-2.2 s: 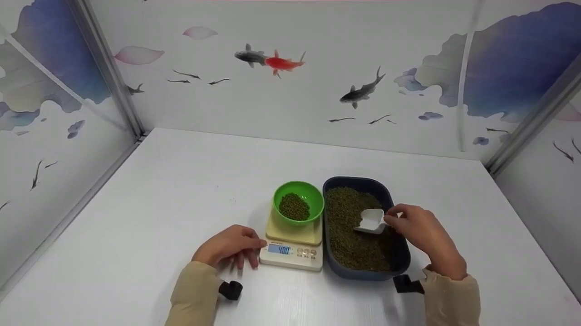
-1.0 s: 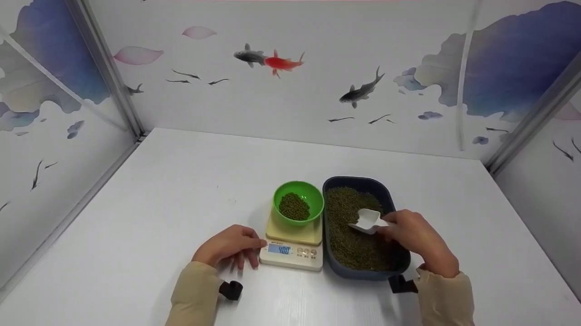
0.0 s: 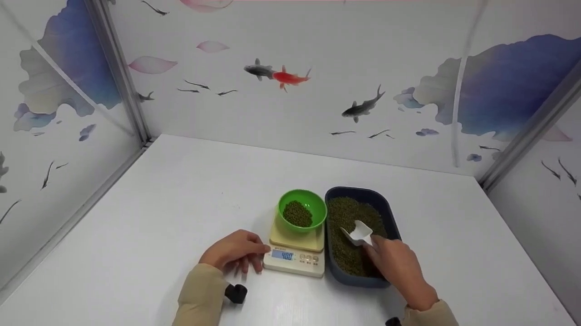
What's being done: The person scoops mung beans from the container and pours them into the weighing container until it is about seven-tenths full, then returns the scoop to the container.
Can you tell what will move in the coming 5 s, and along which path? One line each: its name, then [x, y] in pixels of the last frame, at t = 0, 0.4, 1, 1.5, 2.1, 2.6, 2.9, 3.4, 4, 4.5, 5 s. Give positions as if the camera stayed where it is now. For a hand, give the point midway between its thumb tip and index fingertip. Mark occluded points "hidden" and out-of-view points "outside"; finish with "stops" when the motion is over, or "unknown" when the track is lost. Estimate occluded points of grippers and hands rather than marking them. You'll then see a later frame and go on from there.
white plastic scoop: [360, 234] [356, 232] [355, 231] [353, 229] [355, 226] [355, 223] [355, 222] [355, 221] [355, 220] [358, 214] [358, 213]
right hand: [370, 246] [366, 245] [366, 245] [362, 245] [367, 243] [368, 242] [368, 240] [368, 240] [369, 240] [370, 234] [371, 234]

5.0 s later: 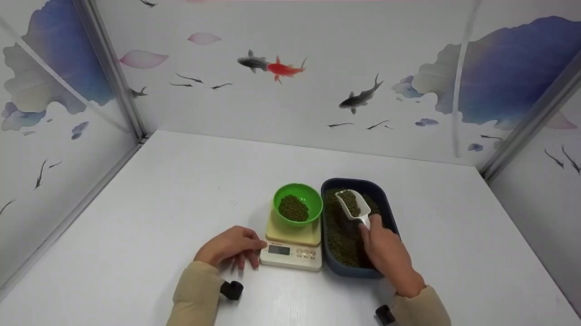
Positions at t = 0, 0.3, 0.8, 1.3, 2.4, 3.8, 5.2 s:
white plastic scoop: [355, 206] [356, 205] [359, 201] [360, 199] [359, 200] [344, 193] [323, 192]
right hand: [368, 227] [369, 225] [369, 222] [371, 220] [369, 221] [359, 210] [338, 202]

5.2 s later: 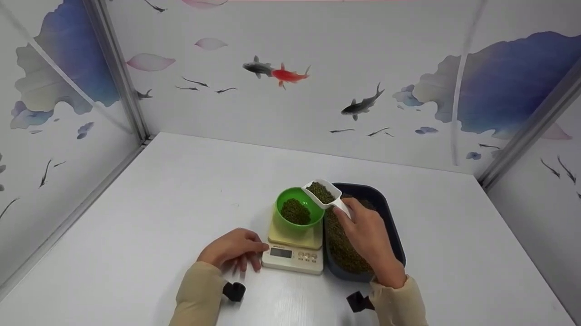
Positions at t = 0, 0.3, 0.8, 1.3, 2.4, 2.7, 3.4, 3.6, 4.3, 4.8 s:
white plastic scoop: [326, 196] [323, 198] [323, 200] [321, 203] [322, 198] [322, 198] [328, 191] [342, 186] [360, 209] [365, 230]
right hand: [340, 206] [338, 209] [337, 210] [334, 211] [338, 209] [337, 210] [342, 203] [355, 197] [376, 205] [382, 221]

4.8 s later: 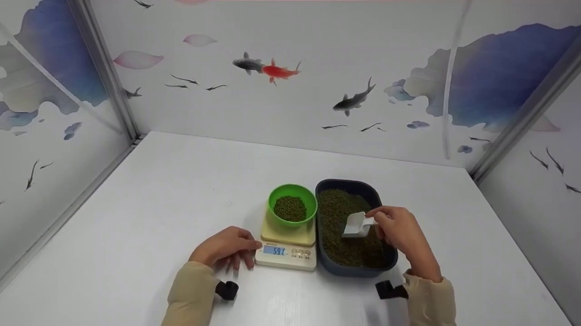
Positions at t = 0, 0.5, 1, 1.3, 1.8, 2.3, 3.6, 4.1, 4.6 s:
white plastic scoop: [358, 225] [353, 233] [351, 234] [345, 231] [341, 227] [340, 221] [344, 209] [343, 206] [346, 200]
right hand: [374, 216] [375, 226] [365, 238] [359, 239] [350, 236] [347, 234] [354, 224] [353, 223] [355, 218]

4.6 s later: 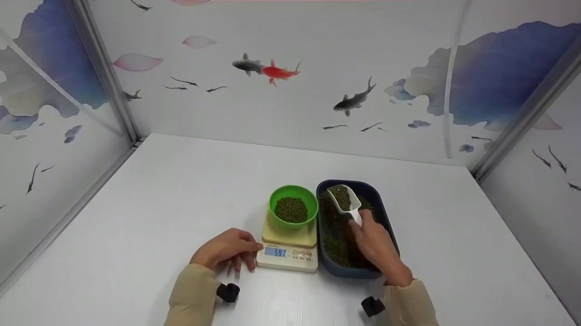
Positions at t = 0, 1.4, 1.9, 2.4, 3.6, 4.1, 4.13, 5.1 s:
white plastic scoop: [347, 201] [355, 190] [349, 188] [334, 193] [320, 201] [318, 200] [318, 200] [312, 201]
right hand: [356, 219] [362, 208] [361, 205] [347, 207] [334, 212] [331, 212] [331, 212] [326, 210]

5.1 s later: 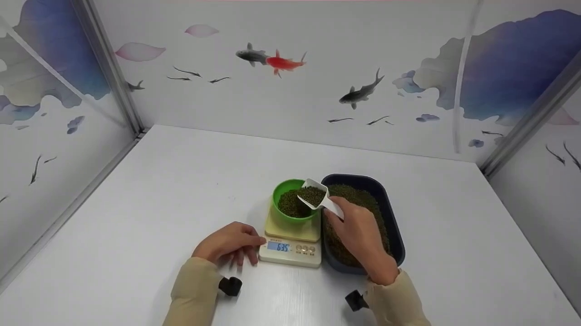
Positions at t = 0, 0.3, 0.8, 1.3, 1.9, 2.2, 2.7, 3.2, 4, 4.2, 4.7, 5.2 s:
white plastic scoop: [316, 196] [315, 196] [312, 196] [310, 196] [314, 190] [316, 187] [328, 189] [347, 206] [386, 245] [388, 248] [375, 250] [360, 244]
right hand: [331, 206] [330, 206] [328, 206] [326, 206] [331, 203] [334, 200] [345, 201] [367, 217] [405, 247] [405, 252] [392, 254] [376, 249]

